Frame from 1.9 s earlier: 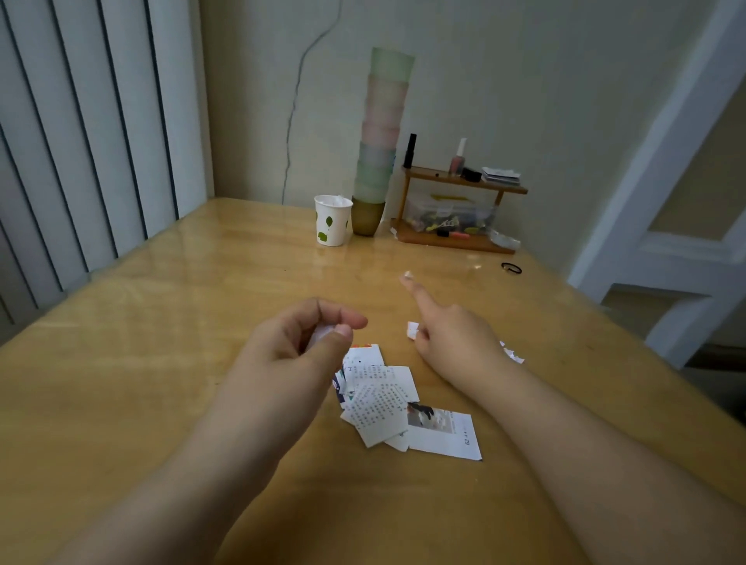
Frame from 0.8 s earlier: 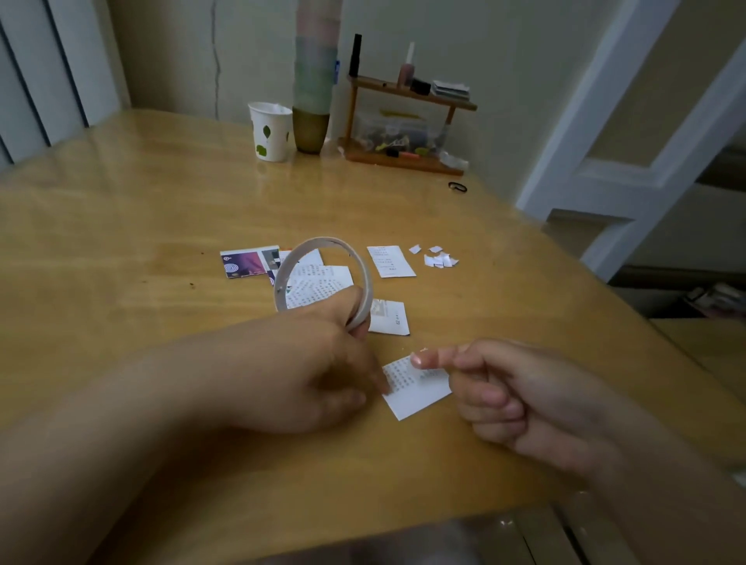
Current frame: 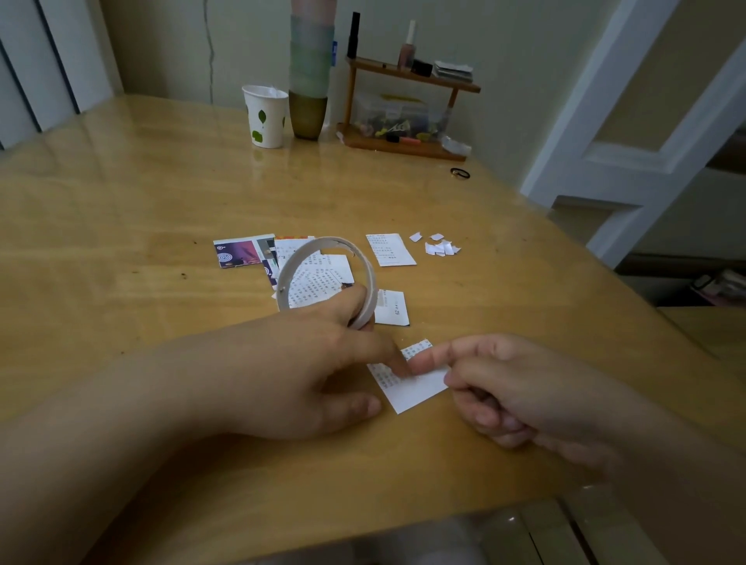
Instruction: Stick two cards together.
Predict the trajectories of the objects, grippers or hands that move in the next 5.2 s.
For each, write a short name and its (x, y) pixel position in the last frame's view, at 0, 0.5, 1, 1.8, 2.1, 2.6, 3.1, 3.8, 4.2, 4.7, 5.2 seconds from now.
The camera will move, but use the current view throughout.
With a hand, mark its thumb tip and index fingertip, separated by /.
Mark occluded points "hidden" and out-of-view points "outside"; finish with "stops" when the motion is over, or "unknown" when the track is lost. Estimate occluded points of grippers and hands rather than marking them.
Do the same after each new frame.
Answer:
white tape roll: (328, 283) (326, 291) (320, 293) (310, 295) (308, 285) (306, 278) (313, 286) (305, 290) stops
white card with dense printed text: (409, 376) (413, 378) (414, 377) (410, 368) (403, 355) (395, 345) (378, 349) (410, 359) (372, 374) (409, 360) (412, 361)
white card with short text lines: (390, 249) (390, 249) (390, 249) (390, 249) (389, 248) (392, 241) (414, 330) (390, 343) stops
left hand: (387, 412)/(427, 364) (391, 420)/(434, 373) (387, 418)/(435, 378) (378, 405)/(412, 382) (371, 387)/(398, 366) (366, 377)/(392, 348) (365, 379)/(389, 355) (358, 372)/(384, 353) (355, 366)/(379, 354) (354, 367)/(383, 348) (363, 372)/(389, 348)
right hand: (444, 372)/(403, 370) (447, 366)/(403, 363) (441, 358)/(398, 315) (444, 347)/(412, 350) (393, 253)/(390, 221) (384, 244)/(383, 225) (415, 304)/(424, 324) (398, 315)/(413, 353) (401, 313)/(412, 350) (405, 308)/(412, 350) (402, 318)/(415, 350)

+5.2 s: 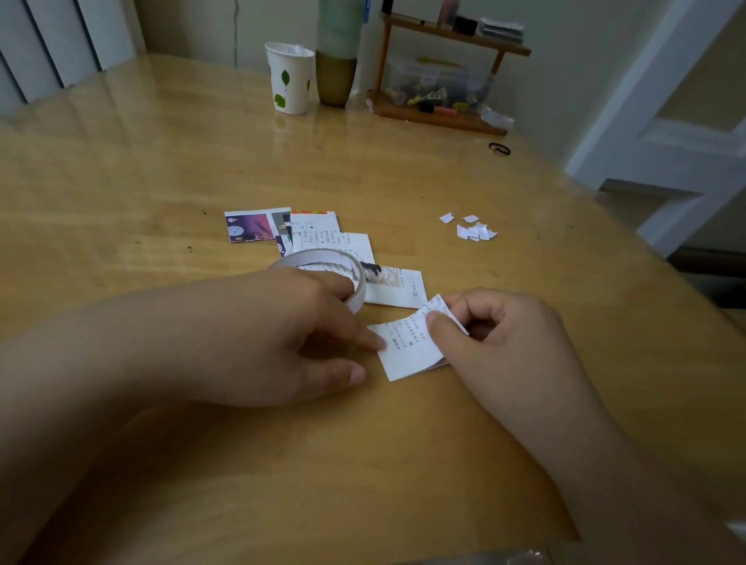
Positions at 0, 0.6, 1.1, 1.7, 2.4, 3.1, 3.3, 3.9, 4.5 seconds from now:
white tape roll: (318, 278) (321, 278) (322, 281) (322, 280) (319, 278) (319, 275) (323, 269) (340, 210) (350, 212)
white card with short text lines: (414, 340) (419, 340) (419, 344) (419, 345) (414, 345) (415, 342) (419, 338) (422, 266) (429, 270)
left hand: (380, 374)/(411, 346) (368, 377)/(412, 351) (386, 382)/(417, 355) (381, 373)/(387, 363) (389, 354)/(416, 345) (380, 348)/(389, 353) (384, 337)/(376, 352) (404, 255)/(371, 278) (405, 255)/(375, 276)
right hand: (428, 313)/(441, 350) (438, 319)/(446, 331) (435, 323)/(440, 331) (436, 331)/(442, 335) (423, 326)/(447, 305) (415, 345)/(437, 312) (429, 323)/(441, 309) (446, 279)/(474, 233) (458, 253)/(473, 313)

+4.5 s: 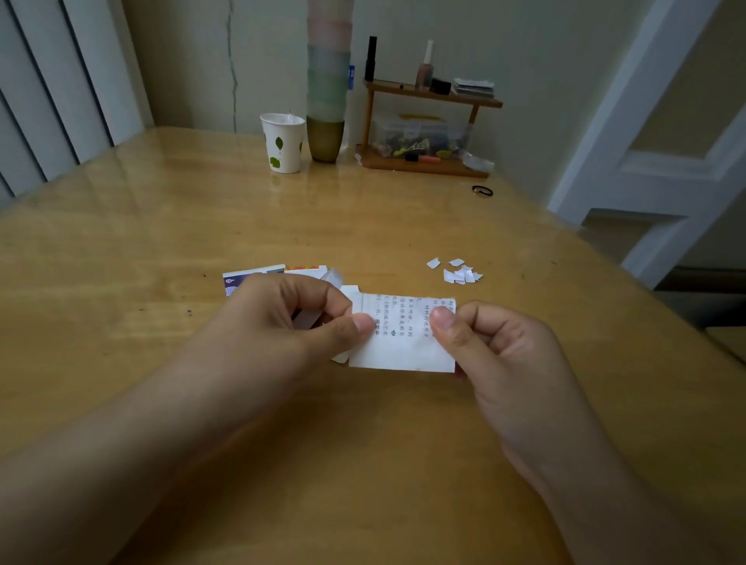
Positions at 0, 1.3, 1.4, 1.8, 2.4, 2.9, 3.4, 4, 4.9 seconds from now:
white tape roll: (331, 281) (322, 271) (322, 271) (326, 268) (320, 271) (272, 315) (268, 311) (275, 311) (265, 300)
white card with dense printed text: hidden (403, 337) (403, 336) (416, 337) (412, 339) (379, 394) stops
left hand: (381, 320)/(359, 335) (386, 310)/(352, 347) (399, 307)/(356, 347) (405, 318)/(365, 346) (412, 308)/(360, 354) (372, 379)/(335, 374) (368, 384)/(343, 377) (369, 380)/(349, 375) (366, 360)/(343, 317)
right hand: (433, 311)/(453, 366) (417, 311)/(424, 353) (420, 309)/(423, 347) (408, 339)/(394, 334) (386, 333)/(382, 337) (388, 380)/(410, 368) (377, 379)/(386, 396) (362, 385)/(374, 397) (398, 379)/(407, 388)

